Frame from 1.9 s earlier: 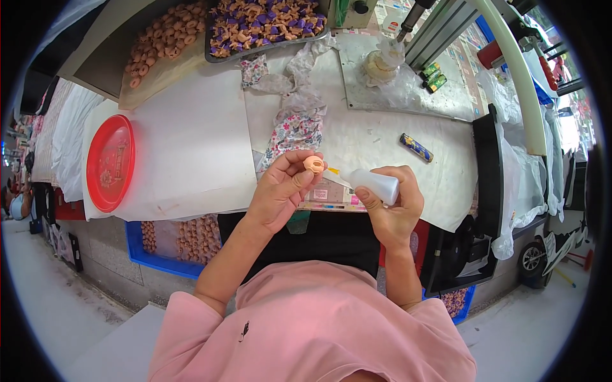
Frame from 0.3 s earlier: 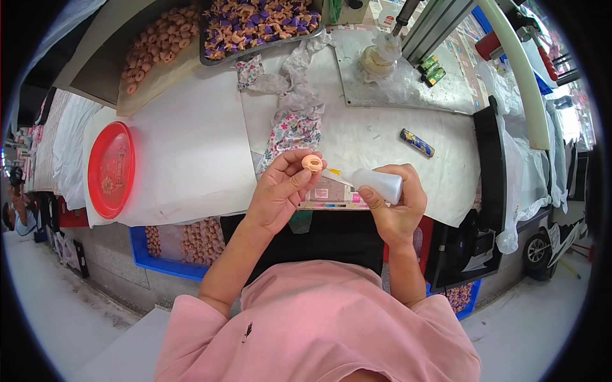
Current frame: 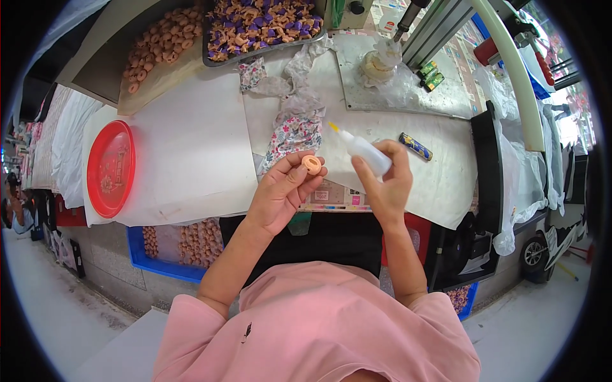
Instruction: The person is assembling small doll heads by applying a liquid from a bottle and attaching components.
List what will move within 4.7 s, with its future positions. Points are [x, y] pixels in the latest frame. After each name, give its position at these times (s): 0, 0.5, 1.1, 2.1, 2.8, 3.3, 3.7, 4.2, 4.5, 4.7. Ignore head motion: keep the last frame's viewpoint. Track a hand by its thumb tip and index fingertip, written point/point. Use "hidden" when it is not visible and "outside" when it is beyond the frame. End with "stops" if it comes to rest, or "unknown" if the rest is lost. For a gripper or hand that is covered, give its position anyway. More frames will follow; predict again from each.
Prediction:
white squeeze bottle with yellow nozzle: [367, 154] [335, 135] stops
peach doll head: [311, 164] [281, 162] [248, 170] [314, 174] [315, 182] [310, 166] [325, 171] [288, 159] [307, 158] [317, 142]
purple and peach doll body: hidden hidden hidden [326, 171] [328, 178] [319, 154] [333, 156] [290, 141] [310, 139] [314, 127]
assembled purple and peach doll: hidden hidden hidden hidden hidden hidden [393, 64] [393, 64] [404, 69] [444, 98]
left hand: [303, 166]/[312, 153] [268, 164]/[284, 151] [236, 174]/[251, 159] [309, 182]/[310, 163] [316, 190]/[314, 172] [302, 167]/[306, 160] [313, 168]/[320, 163] [280, 163]/[289, 148] [301, 160]/[308, 145] [311, 147]/[317, 131]
right hand: [358, 158]/[375, 148] [316, 92]/[320, 76] [267, 14]/[260, 6] [330, 163]/[332, 160] [333, 167]/[330, 166] [373, 117]/[368, 110] unknown

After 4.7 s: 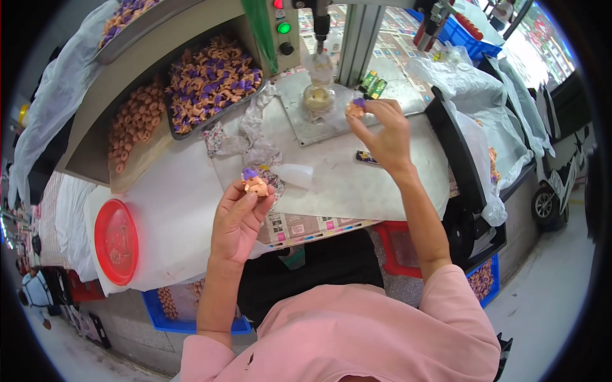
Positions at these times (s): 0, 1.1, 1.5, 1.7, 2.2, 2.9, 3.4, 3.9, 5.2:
peach doll head: [256, 188] [324, 96] [316, 93] [312, 92] hidden hidden hidden hidden hidden
purple and peach doll body: [251, 177] [321, 89] [306, 82] [305, 84] hidden hidden hidden hidden hidden
cream press lever handle: [402, 37] [402, 37] [402, 37] outside outside [385, 23] stops
left hand: [252, 193]/[255, 179] [326, 96]/[318, 88] [314, 85]/[307, 84] [309, 90]/[301, 84] [304, 98]/[296, 88] [171, 137]/[162, 123] [149, 126]/[132, 117] [147, 123]/[138, 118] [241, 319]/[246, 316]
right hand: [357, 118]/[365, 107] [452, 126]/[456, 119] outside outside outside [366, 94]/[367, 54] [330, 156]/[321, 147] [328, 168]/[320, 159] [383, 294]/[388, 271]

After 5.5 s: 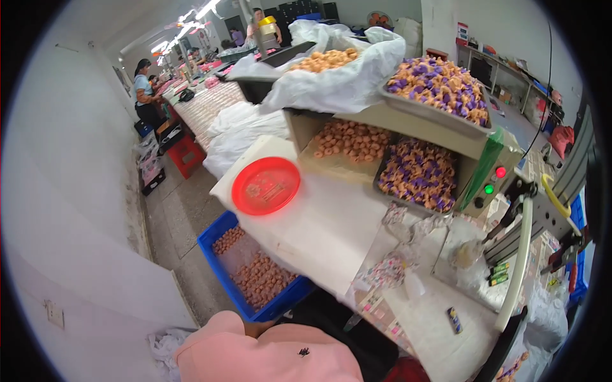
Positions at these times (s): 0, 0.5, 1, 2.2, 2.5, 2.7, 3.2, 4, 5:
white squeeze bottle with yellow nozzle: [413, 285] [413, 285] [413, 285] [413, 285] [413, 285] [413, 285] [413, 285] [413, 285] [422, 313]
right hand: [407, 361]/[414, 356] [414, 339]/[415, 336] [400, 355]/[399, 351] [408, 338]/[407, 332] [403, 315]/[403, 308] [409, 300]/[407, 294] [415, 301]/[415, 293] [418, 305]/[418, 298] [417, 307]/[427, 300]

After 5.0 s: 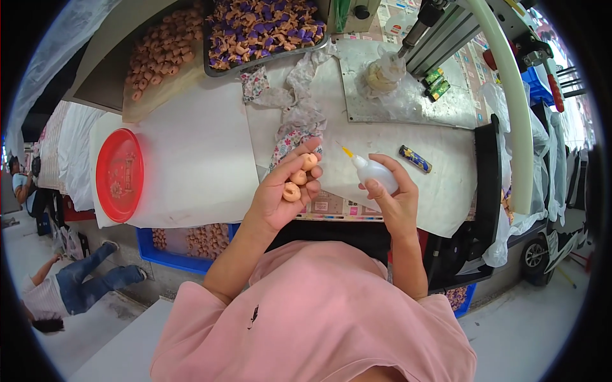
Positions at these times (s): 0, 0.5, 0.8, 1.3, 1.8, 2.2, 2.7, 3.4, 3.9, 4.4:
white squeeze bottle with yellow nozzle: [376, 176] [396, 189] [388, 192] [381, 192] [376, 189] [380, 190] [384, 194] [384, 193] [388, 190] [339, 148]
peach doll head: [308, 160] [323, 167] [321, 172] [326, 168] [327, 167] [326, 167] [330, 166] [330, 165] [331, 164] [309, 163]
peach doll head: [298, 177] hidden hidden hidden hidden hidden [314, 174] [315, 172] [316, 171] [304, 179]
peach doll head: [291, 192] [307, 191] [308, 189] hidden hidden hidden hidden hidden hidden [295, 190]
left hand: [297, 154]/[314, 143] [315, 168]/[325, 152] [314, 169]/[324, 155] [316, 170]/[325, 155] [317, 169]/[325, 154] [316, 170]/[323, 154] [321, 173]/[324, 154] [323, 177]/[325, 154] [324, 175]/[326, 153] [294, 162]/[309, 153]
right hand: [365, 181]/[374, 160] [383, 196]/[402, 178] [375, 199]/[394, 181] [365, 202]/[385, 180] [359, 199]/[379, 177] [365, 196]/[384, 178] [370, 199]/[388, 183] [370, 197]/[387, 183] [374, 193]/[390, 181] [337, 155]/[347, 140]

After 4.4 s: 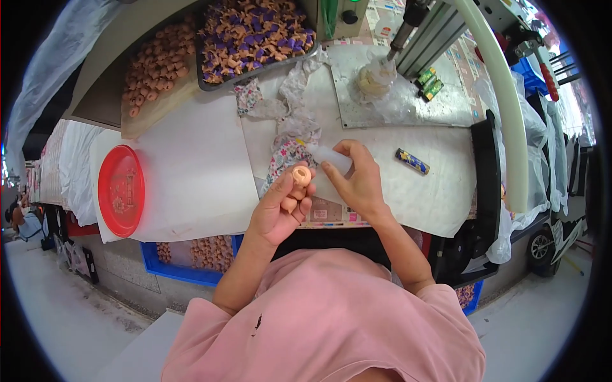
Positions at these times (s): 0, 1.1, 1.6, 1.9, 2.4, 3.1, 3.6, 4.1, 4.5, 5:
peach doll head: hidden hidden hidden hidden hidden hidden hidden [382, 78] [386, 74] [537, 161]
purple and peach doll body: hidden hidden hidden hidden hidden hidden hidden [385, 73] [392, 71] [541, 158]
peach doll head: [301, 176] [266, 167] [263, 159] [277, 157] [312, 176] [321, 179] [315, 174] [330, 174] [306, 163] [309, 133]
peach doll head: [297, 192] [264, 186] [261, 179] [272, 179] [290, 179] [298, 181] hidden hidden hidden hidden
peach doll head: [289, 203] [257, 199] [253, 193] hidden hidden hidden hidden hidden hidden hidden
purple and peach doll body: hidden hidden [278, 52] [290, 149] [324, 173] [332, 175] [327, 166] [336, 162] [305, 148] [297, 122]
left hand: [286, 176]/[301, 166] [247, 169]/[268, 159] [249, 166]/[264, 150] [267, 162]/[276, 145] [308, 179]/[312, 164] [317, 178]/[321, 173] [309, 171]/[316, 169] [324, 173]/[327, 172] [298, 163]/[303, 152] [301, 136]/[308, 122]
right hand: [330, 165]/[339, 150] [285, 35]/[275, 23] [275, 61]/[279, 49] [294, 148]/[289, 135] [329, 170]/[325, 161] [335, 175]/[330, 162] [353, 141]/[352, 139] unknown

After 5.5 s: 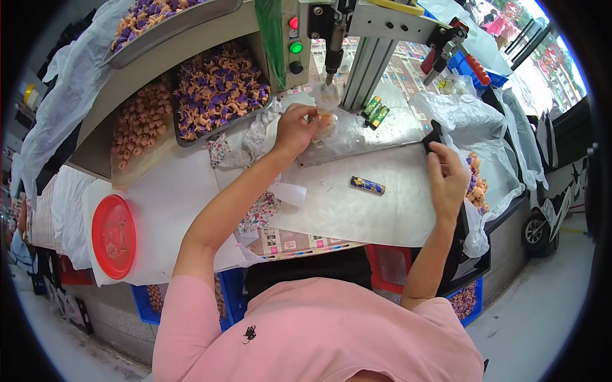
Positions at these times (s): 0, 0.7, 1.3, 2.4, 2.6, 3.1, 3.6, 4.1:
white squeeze bottle with yellow nozzle: [289, 194] [289, 194] [289, 194] [320, 200] [329, 211] [322, 213] [327, 213] [329, 218]
cream press lever handle: hidden hidden [432, 86] [384, 101] stops
left hand: [328, 122]/[319, 116] [329, 129]/[324, 115] [297, 144]/[296, 136] [256, 224]/[260, 210] [260, 222]/[262, 207] [262, 220]/[265, 206] [265, 221]/[266, 206] [269, 223]/[266, 207]
right hand: [437, 155]/[437, 145] outside [427, 102]/[415, 90] [295, 220]/[302, 202] [295, 229]/[308, 214] [290, 230]/[303, 214] [296, 228]/[309, 214] [297, 231]/[310, 217]

